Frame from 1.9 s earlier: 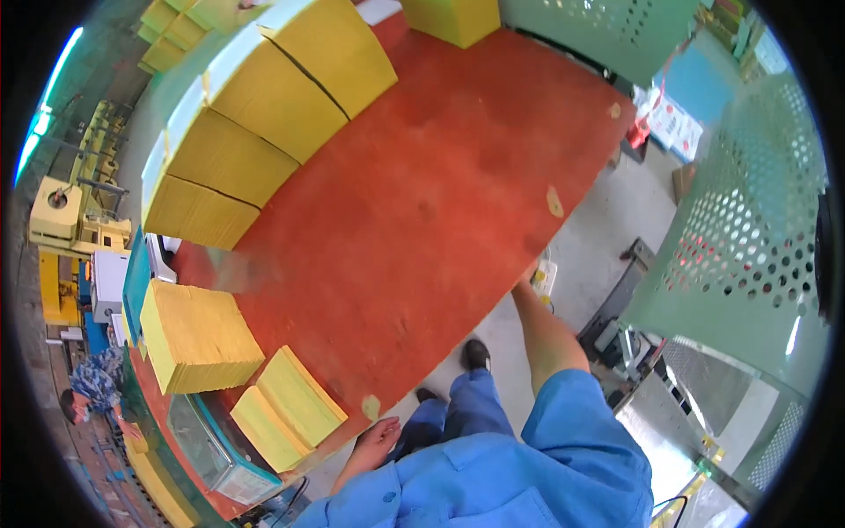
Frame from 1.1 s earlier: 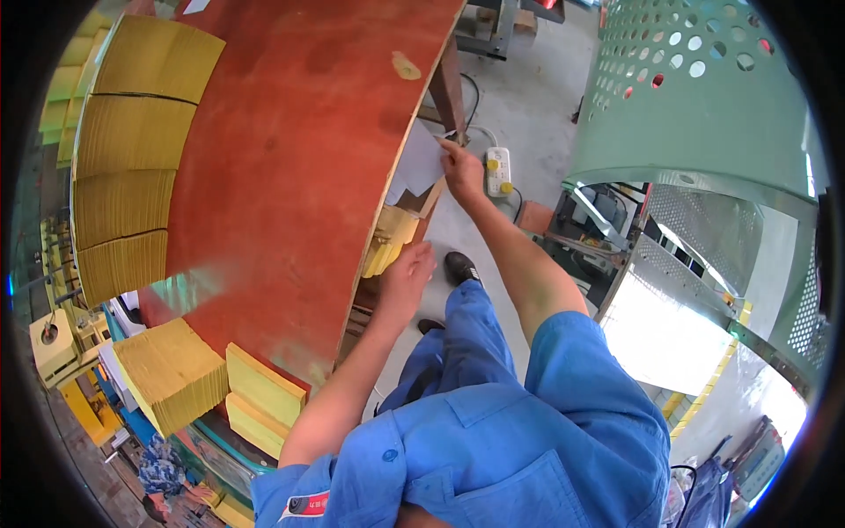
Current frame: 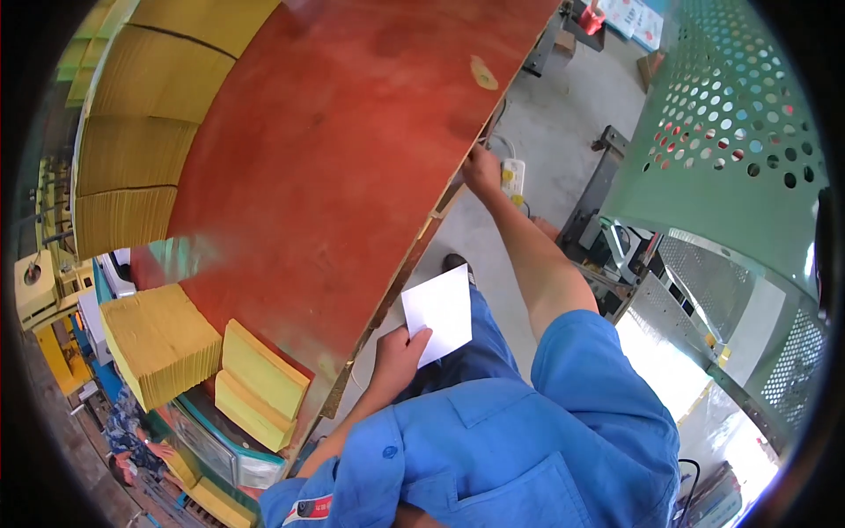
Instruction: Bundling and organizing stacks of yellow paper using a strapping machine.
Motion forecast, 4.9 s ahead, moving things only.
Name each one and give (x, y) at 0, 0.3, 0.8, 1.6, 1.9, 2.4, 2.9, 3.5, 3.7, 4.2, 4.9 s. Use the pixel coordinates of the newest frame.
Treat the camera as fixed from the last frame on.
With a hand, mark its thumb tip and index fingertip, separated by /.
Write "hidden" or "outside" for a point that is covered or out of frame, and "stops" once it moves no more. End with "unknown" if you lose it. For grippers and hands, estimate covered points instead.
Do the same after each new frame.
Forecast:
tall stack of yellow paper with white top sheet: (124, 219) (124, 219) (124, 219) (124, 219) (124, 219) (160, 197) (199, 256) (269, 282) (273, 259) (235, 261) (573, 375)
white paper sheet: (438, 314) (430, 380) (78, 363) (376, 120) (407, 57) stops
white paper sheet: hidden (497, 253) (345, 305) (330, 251) (395, 129) (304, 231) (337, 202) (381, 318) (376, 318) (344, 340) (621, 435)
left hand: (429, 329)/(422, 337) (389, 401)/(390, 390) (91, 412)/(70, 378) (343, 228)/(330, 182) (299, 163)/(317, 151) (91, 166)/(98, 168) (109, 242)/(123, 236) (160, 300)/(129, 228) (167, 266)/(173, 212) (136, 277)/(171, 238) (542, 415)/(586, 381)
right hand: (460, 151)/(469, 154) (520, 248)/(521, 249) (392, 306)/(378, 303) (364, 205)/(353, 195) (446, 145)/(443, 138) (343, 225)/(322, 210) (373, 226)/(352, 216) (418, 352)/(397, 335) (408, 353)/(391, 329) (395, 367)/(374, 346) (613, 463)/(619, 440)

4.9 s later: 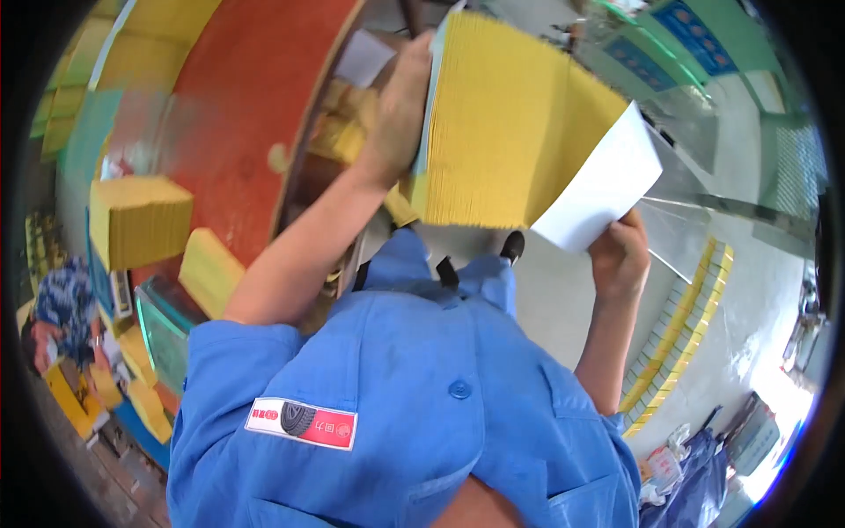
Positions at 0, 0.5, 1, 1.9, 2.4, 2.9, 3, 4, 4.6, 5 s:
tall stack of yellow paper with white top sheet: (508, 132) (627, 204) (604, 194) (630, 206) (624, 202) (636, 187) (655, 168) (700, 181) (663, 171) (671, 165)
white paper sheet: (601, 182) (682, 234) (663, 223) (686, 226) hidden hidden hidden hidden hidden hidden
left hand: (425, 52)/(469, 46) (603, 167)/(611, 159) (571, 153)/(574, 154) (609, 182)/(596, 171) (597, 181)/(585, 170) (611, 156)/(608, 153) (624, 161)/(619, 151) (659, 148)/(649, 136) (645, 149)/(642, 145) (647, 141)/(638, 130)
right hand: (616, 227)/(604, 193) (689, 257)/(681, 238) (669, 236)/(660, 224) (693, 225)/(678, 212) (691, 226)/(677, 206) (688, 214)/(683, 200) (701, 208)/(703, 194) (707, 168)/(728, 131) (722, 241)/(733, 231) (707, 221)/(711, 211)

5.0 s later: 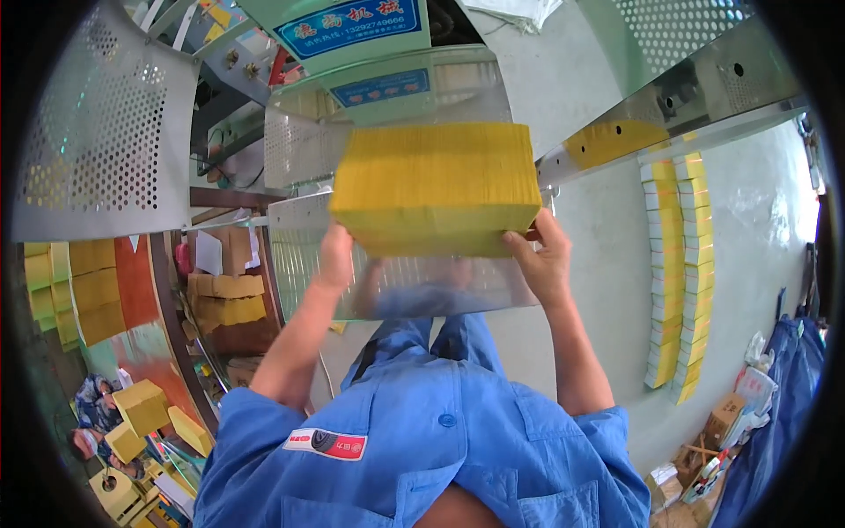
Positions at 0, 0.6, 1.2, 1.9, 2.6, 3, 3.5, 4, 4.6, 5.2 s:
tall stack of yellow paper with white top sheet: (436, 189) (437, 227) (435, 225) (423, 160) (433, 160) (438, 155) (419, 192) (404, 257) (548, 372) (648, 446)
left hand: (343, 218)/(354, 198) (342, 220)/(369, 233) (350, 216)/(368, 217) (345, 171)/(364, 152) (370, 166)/(387, 161) (375, 165)/(391, 157) (354, 195)/(368, 190) (311, 235)/(333, 238) (531, 327)/(534, 320) (677, 418)/(669, 417)
right hand: (508, 232)/(516, 209) (520, 217)/(508, 216) (522, 216)/(511, 209) (498, 156)/(486, 134) (507, 149)/(491, 137) (501, 152)/(520, 143) (489, 187)/(478, 169) (508, 242)/(500, 255) (579, 382)/(576, 370) (633, 461)/(633, 453)

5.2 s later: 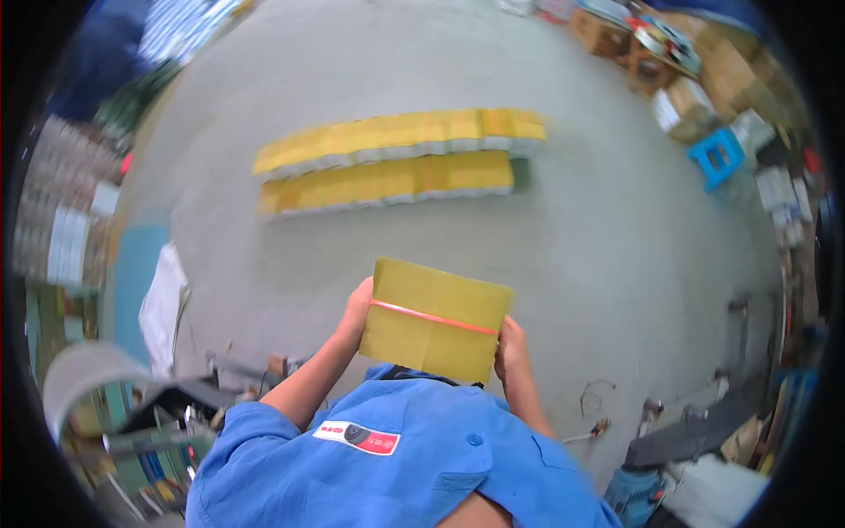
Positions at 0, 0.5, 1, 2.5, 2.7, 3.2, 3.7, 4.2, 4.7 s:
tall stack of yellow paper with white top sheet: (436, 321) (554, 192) (543, 184) (523, 169) (523, 169) hidden hidden hidden hidden
left hand: (380, 280)/(393, 282) (540, 154)/(537, 170) (540, 155)/(527, 171) (520, 257)/(507, 270) (530, 321)/(530, 318) (550, 451)/(552, 443) (486, 509)/(494, 498) outside outside
right hand: (496, 316)/(488, 311) (576, 226)/(571, 224) (556, 207)/(553, 207) (556, 231)/(548, 233) (544, 234)/(539, 237) (458, 328)/(459, 326) (376, 408)/(379, 404) (360, 489)/(359, 483) (364, 503)/(357, 500)

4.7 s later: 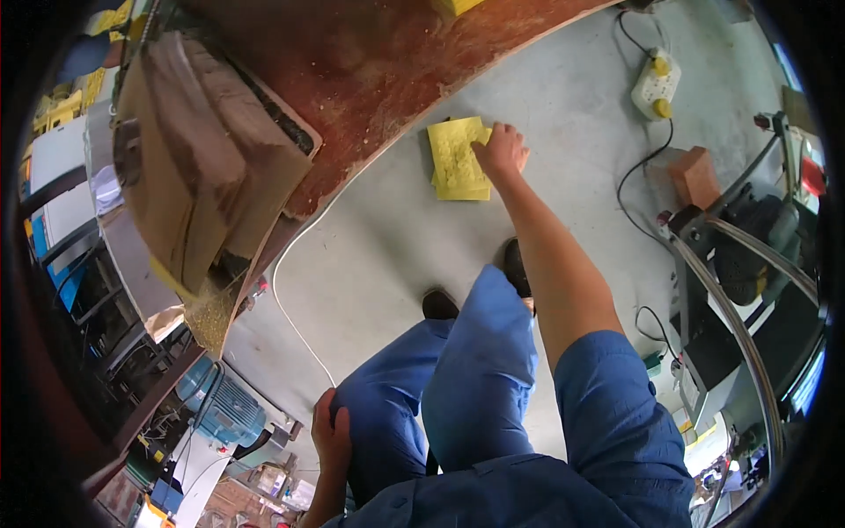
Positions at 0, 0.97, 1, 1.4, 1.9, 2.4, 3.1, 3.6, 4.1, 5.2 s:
thin stack of yellow paper: (458, 154) (453, 378) (443, 395) (399, 352) (391, 371) outside hidden hidden hidden hidden
few loose yellow paper sheets: (462, 193) (462, 193) (462, 193) (462, 193) (467, 149) hidden hidden hidden hidden hidden
left hand: (344, 412)/(334, 393) (386, 405)/(341, 354) (390, 408)/(351, 350) (382, 373)/(382, 356) (375, 392)/(369, 372) outside unknown
right hand: (478, 148)/(496, 132) (502, 378)/(524, 372) (494, 389)/(517, 381) (499, 172)/(506, 158) (495, 160)/(497, 157) outside unknown

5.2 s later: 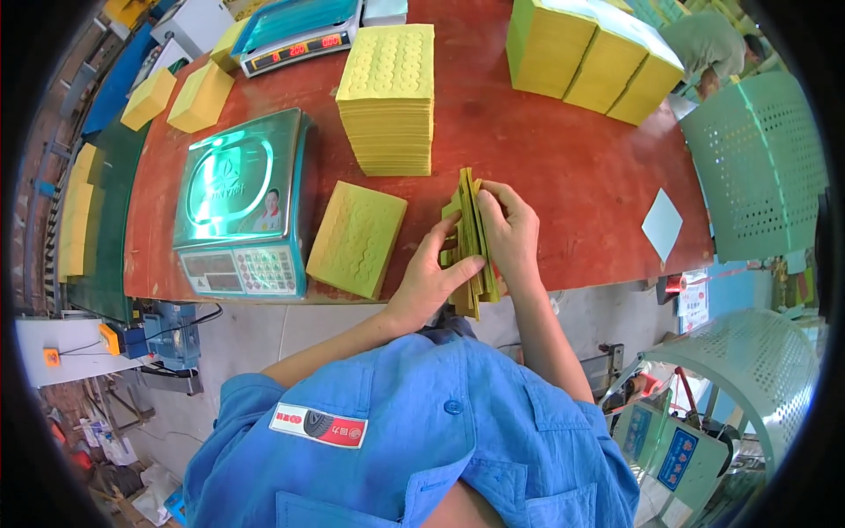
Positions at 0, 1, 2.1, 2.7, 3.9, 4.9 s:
thin stack of yellow paper: (470, 242) (464, 244) (459, 246) (455, 248) (468, 254) (494, 238)
left hand: (478, 261)/(460, 211) (479, 262)/(459, 216) (458, 256)/(451, 237) (448, 246)/(452, 250) (444, 259)/(449, 237) (450, 245)/(454, 230)
right hand: (488, 195)/(483, 186) (467, 203)/(470, 186) (474, 236)/(468, 206) (475, 256)/(468, 224) (486, 259)/(492, 222) (513, 255)/(519, 232)

